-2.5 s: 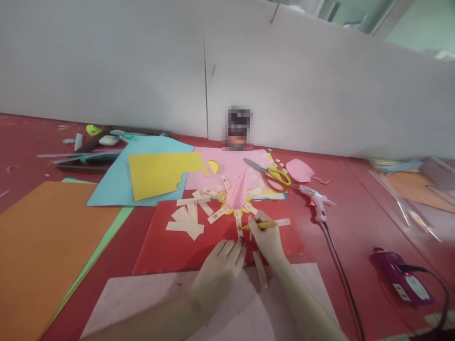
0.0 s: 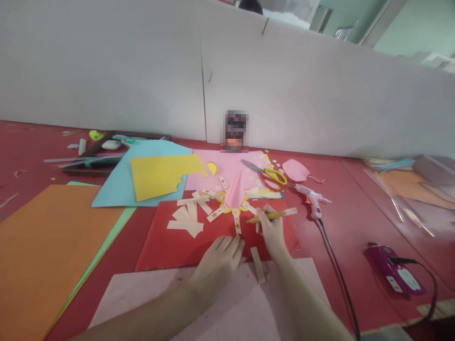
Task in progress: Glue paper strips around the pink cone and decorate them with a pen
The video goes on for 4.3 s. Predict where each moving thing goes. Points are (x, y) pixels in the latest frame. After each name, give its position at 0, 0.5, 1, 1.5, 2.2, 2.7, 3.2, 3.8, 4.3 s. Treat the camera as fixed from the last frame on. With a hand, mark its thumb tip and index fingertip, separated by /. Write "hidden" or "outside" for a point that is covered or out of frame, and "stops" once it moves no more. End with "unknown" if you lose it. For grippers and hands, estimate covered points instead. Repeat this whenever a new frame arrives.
yellow pen with clear cap: (272, 216) (296, 213) (304, 212) (306, 214) (290, 215) (271, 209) (261, 213) stops
pink paper cone with yellow base and radiating strips: (235, 193) (235, 193) (237, 193) (239, 185) (238, 195) (232, 194) stops
left hand: (199, 258)/(200, 246) (179, 193)/(180, 194) (197, 179)/(193, 178) (192, 171)/(195, 168) (187, 211)/(193, 203) (195, 261)/(197, 238) (194, 259)/(196, 240) (195, 260)/(196, 244) (190, 260)/(196, 242)
right hand: (214, 212)/(218, 225) (236, 204)/(238, 216) (238, 202)/(241, 215) (241, 203)/(243, 215) (227, 206)/(228, 218) (212, 204)/(213, 216) (200, 212)/(207, 223) (199, 215)/(208, 225) (202, 212)/(208, 224)

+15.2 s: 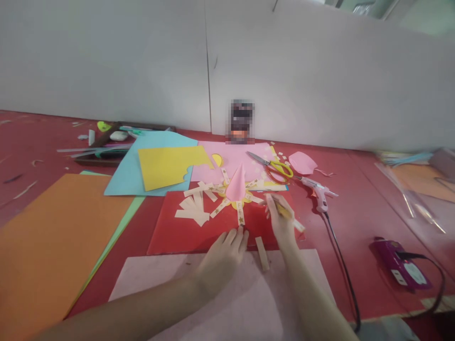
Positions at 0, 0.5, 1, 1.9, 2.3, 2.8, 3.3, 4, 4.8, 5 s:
yellow pen with clear cap: (286, 213) (270, 216) (268, 219) (270, 221) (280, 218) (265, 225) (258, 227) (258, 227) (271, 224) (276, 221)
pink paper cone with yellow base and radiating strips: (237, 187) (237, 187) (239, 189) (240, 189) (248, 180) (245, 182) (252, 185) (240, 185) stops
left hand: (193, 250)/(201, 237) (189, 220)/(190, 215) (193, 225)/(193, 212) (190, 226)/(195, 214) (196, 228)/(199, 215) (194, 227)/(194, 213) (195, 226)/(195, 211) (191, 226)/(192, 218) (194, 238)/(200, 224) (195, 234)/(195, 220)
right hand: (225, 202)/(221, 203) (217, 207)/(215, 202) (215, 209)/(214, 207) (211, 209)/(212, 204) (215, 206)/(218, 203) (203, 214)/(204, 209) (202, 217)/(202, 211) (201, 215)/(203, 212) (212, 208)/(208, 212) (218, 205)/(215, 208)

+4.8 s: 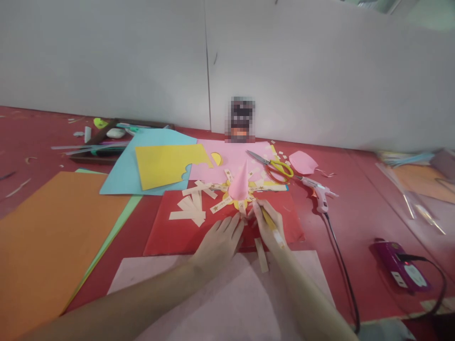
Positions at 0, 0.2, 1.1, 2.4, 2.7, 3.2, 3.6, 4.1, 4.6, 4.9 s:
yellow pen with clear cap: (272, 225) (277, 223) (272, 218) (265, 214) (273, 219) (260, 220) (259, 221) (270, 227) (267, 218) (265, 219)
left hand: (193, 239)/(199, 225) (194, 235)/(194, 220) (190, 239)/(199, 228) (190, 245)/(199, 233) (189, 245)/(200, 233) (187, 246)/(198, 231) (189, 253)/(198, 236) stops
right hand: (212, 209)/(208, 213) (218, 206)/(214, 209) (205, 209)/(208, 213) (201, 212)/(208, 220) (211, 207)/(209, 209) (208, 207)/(206, 213) (209, 208)/(205, 212) (213, 209)/(207, 206) (201, 212)/(210, 225) (199, 214)/(208, 226)

